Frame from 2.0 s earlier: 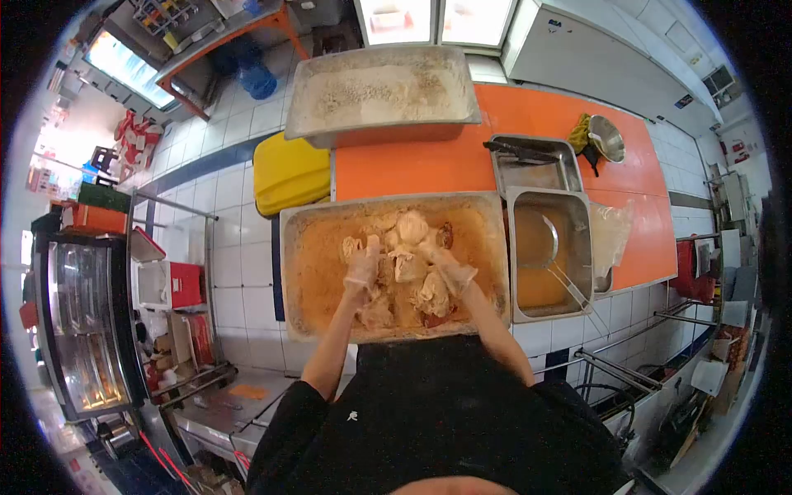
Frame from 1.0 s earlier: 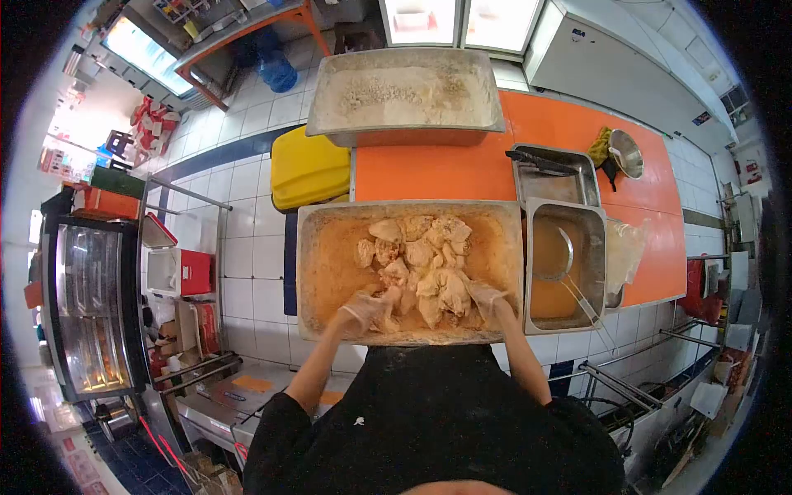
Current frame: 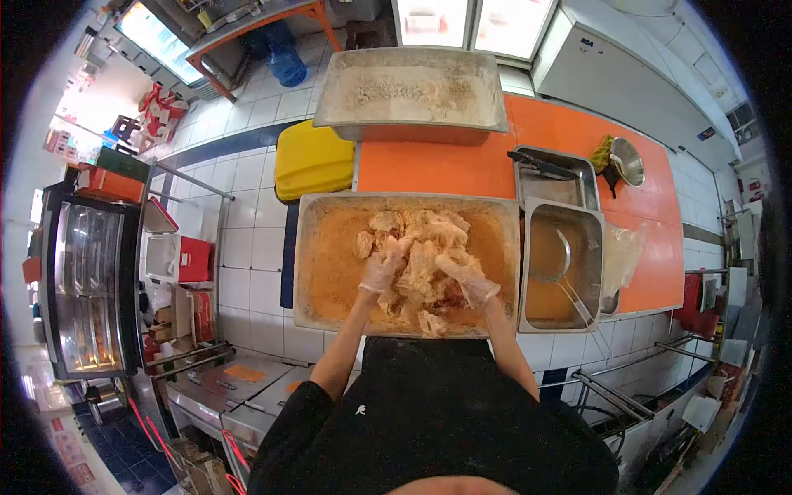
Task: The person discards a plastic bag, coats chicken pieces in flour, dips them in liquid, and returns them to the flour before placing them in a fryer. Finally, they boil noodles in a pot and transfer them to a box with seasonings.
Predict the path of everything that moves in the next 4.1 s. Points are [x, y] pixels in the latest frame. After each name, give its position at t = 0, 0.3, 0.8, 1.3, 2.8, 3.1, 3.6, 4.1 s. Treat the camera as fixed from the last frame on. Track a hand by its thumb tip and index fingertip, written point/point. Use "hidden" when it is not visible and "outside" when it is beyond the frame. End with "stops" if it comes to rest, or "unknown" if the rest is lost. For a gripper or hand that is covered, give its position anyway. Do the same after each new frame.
left hand: [398, 248]/[398, 254] [377, 234]/[366, 232] [378, 247]/[371, 246] [383, 236]/[376, 228] [375, 220]/[372, 228] [398, 218]/[397, 226] [365, 263]/[351, 255] [384, 249]/[387, 240]
right hand: [445, 262]/[440, 250] [464, 232]/[461, 228] [470, 246]/[472, 237] [452, 253]/[446, 236] [469, 233]/[473, 220] [439, 247]/[439, 233] [460, 245]/[463, 232] [456, 260]/[458, 247]

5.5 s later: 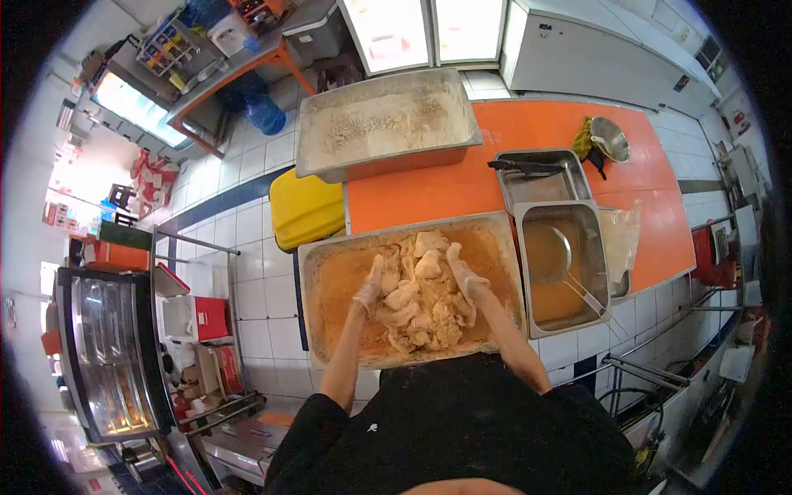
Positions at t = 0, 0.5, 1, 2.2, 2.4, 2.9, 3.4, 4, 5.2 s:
pile of floured chicken pieces: [418, 292] [425, 309] [426, 314] [419, 299] [419, 302] [418, 301] [404, 305] [401, 314] [417, 317]
left hand: [381, 255]/[382, 253] [391, 264]/[388, 258] [385, 272]/[386, 271] [379, 254]/[365, 257] [389, 251]/[390, 258] [399, 279]/[401, 273] [380, 280]/[376, 272] [370, 293]/[361, 287] [413, 301]/[400, 282]
right hand: [450, 260]/[451, 250] [440, 264]/[443, 254] [410, 261]/[414, 247] [430, 272]/[436, 263] [442, 267]/[444, 258] [430, 261]/[429, 253] [417, 272]/[421, 259] [379, 278]/[380, 281] [393, 314]/[390, 307]

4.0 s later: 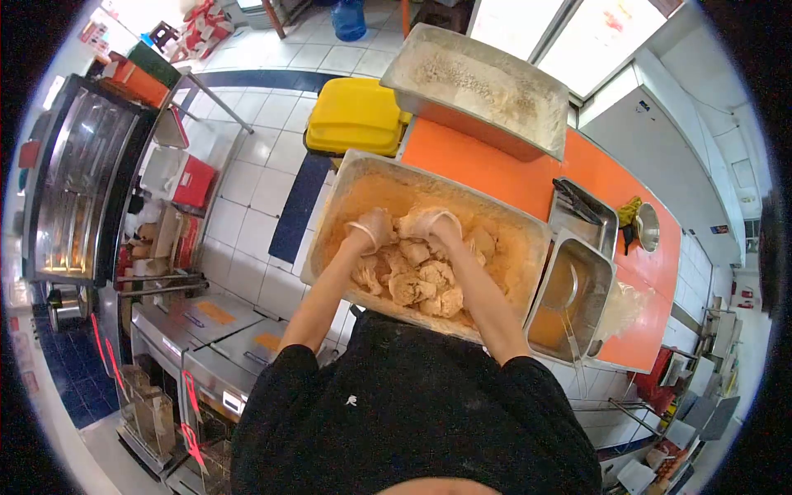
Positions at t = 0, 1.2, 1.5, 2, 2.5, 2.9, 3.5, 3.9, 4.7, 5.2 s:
pile of floured chicken pieces: [417, 266] [446, 260] [445, 272] [454, 277] [432, 272] [437, 275] [436, 273] stops
small handful of chicken pieces: hidden hidden hidden hidden hidden hidden [388, 256] [382, 216] [378, 225] [392, 239]
large handful of chicken pieces: hidden hidden hidden hidden hidden hidden [493, 249] [481, 247] [500, 258] [536, 269]
left hand: [394, 231]/[387, 220] [432, 259]/[425, 235] [432, 258]/[426, 236] [422, 280]/[420, 259] [411, 285]/[413, 266] [417, 297]/[419, 268] [393, 265]/[391, 240] [387, 225]/[391, 210] [386, 239]/[396, 218] [400, 248]/[406, 228]
right hand: [414, 220]/[411, 224] [433, 263]/[426, 255] [434, 267]/[429, 257] [450, 277]/[446, 268] [443, 294]/[435, 285] [448, 293]/[444, 278] [503, 248]/[495, 234] [499, 239]/[487, 234] [513, 247]/[503, 241] [548, 278]/[553, 262]

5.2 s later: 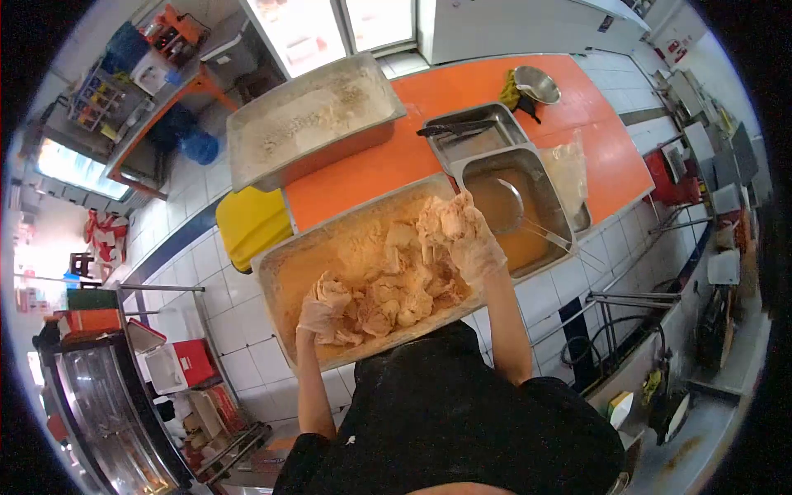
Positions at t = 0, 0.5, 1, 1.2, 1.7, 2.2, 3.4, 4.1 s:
wire mesh strainer with long handle: [506, 213] [506, 213] [506, 213] [506, 213] [502, 204] [488, 217] [510, 208] [308, 296]
small handful of chicken pieces: [329, 297] [312, 290] [486, 198] [477, 197] [479, 204] [471, 207] [493, 192] [303, 278]
large handful of chicken pieces: [445, 223] [476, 227] [600, 195] [593, 187] [598, 187] [603, 191] [609, 188] [582, 191]
left hand: [339, 299]/[333, 280] [329, 285]/[329, 279] [530, 219]/[529, 191] [525, 201]/[513, 181] [553, 224]/[548, 220] [512, 252]/[508, 254] [528, 246]/[524, 247] [352, 328]/[340, 323]
right hand: [463, 219]/[452, 204] [508, 210]/[485, 195] [624, 188]/[601, 175] [617, 181]/[597, 170] [621, 179]/[601, 170] [621, 187]/[604, 177] [628, 179]/[615, 170] [607, 168]/[587, 161]

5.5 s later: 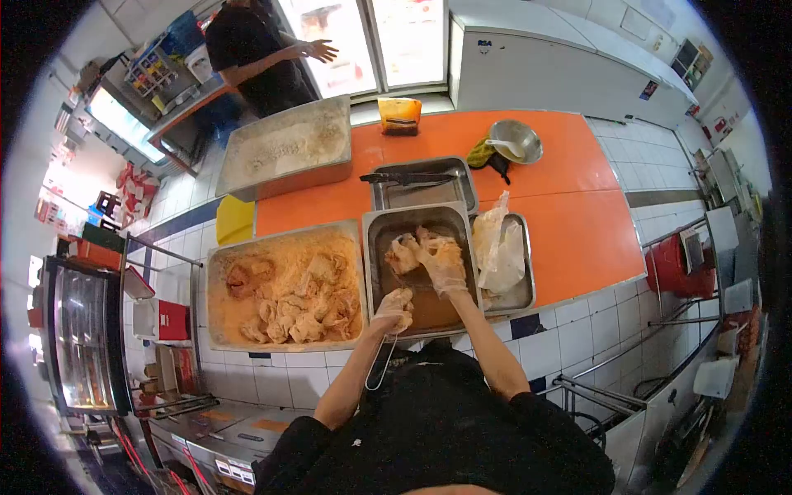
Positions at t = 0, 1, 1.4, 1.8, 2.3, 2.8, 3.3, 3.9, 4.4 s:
wire mesh strainer with long handle: [415, 262] [425, 276] [418, 261] [419, 262] [349, 277] [222, 282] [243, 268] [427, 258] [427, 258]
large handful of chicken pieces: [424, 252] [427, 265] [417, 248] [416, 240] [338, 257] [246, 282] [239, 279] stops
left hand: [408, 298]/[404, 292] [409, 312]/[412, 309] [408, 295]/[410, 289] [412, 306]/[415, 296] [336, 349]/[340, 333] [242, 319]/[235, 320] [277, 316]/[264, 304] [378, 282]/[376, 276] [245, 314]/[243, 307]
right hand: [411, 253]/[425, 247] [406, 257]/[411, 248] [406, 246]/[411, 232] [446, 261]/[452, 246] [473, 250]/[463, 242] [450, 254]/[437, 249] [449, 266]/[439, 258] [392, 262]/[386, 255] [323, 281]/[319, 271]

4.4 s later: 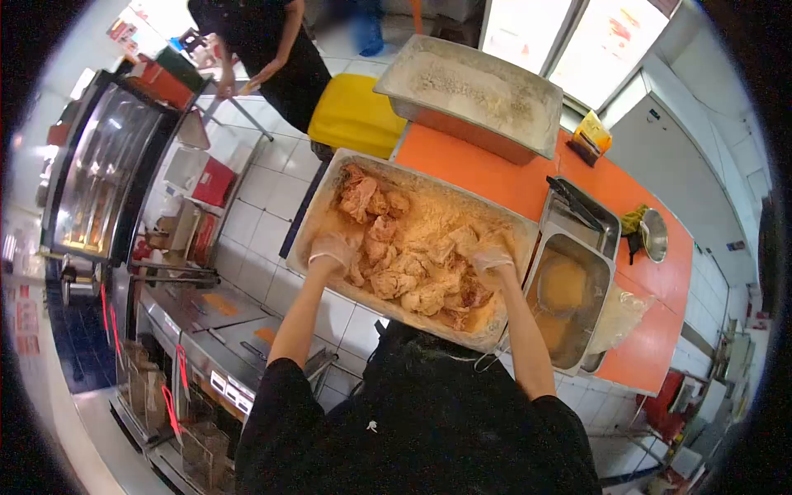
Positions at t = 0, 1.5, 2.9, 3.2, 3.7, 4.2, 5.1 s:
pile of floured chicken pieces: [418, 272] [435, 269] [438, 264] [459, 264] [456, 259] [456, 259] hidden
left hand: [360, 249]/[359, 238] [403, 241]/[399, 242] [463, 232]/[448, 224] [452, 251]/[458, 231] [381, 271]/[384, 257] [355, 242]/[356, 240] [663, 429]/[672, 423]
right hand: [464, 258]/[460, 243] [470, 295]/[472, 287] [469, 254]/[475, 251] [450, 249]/[450, 253] [397, 221]/[388, 229] [354, 247]/[352, 252] [591, 471]/[590, 469]

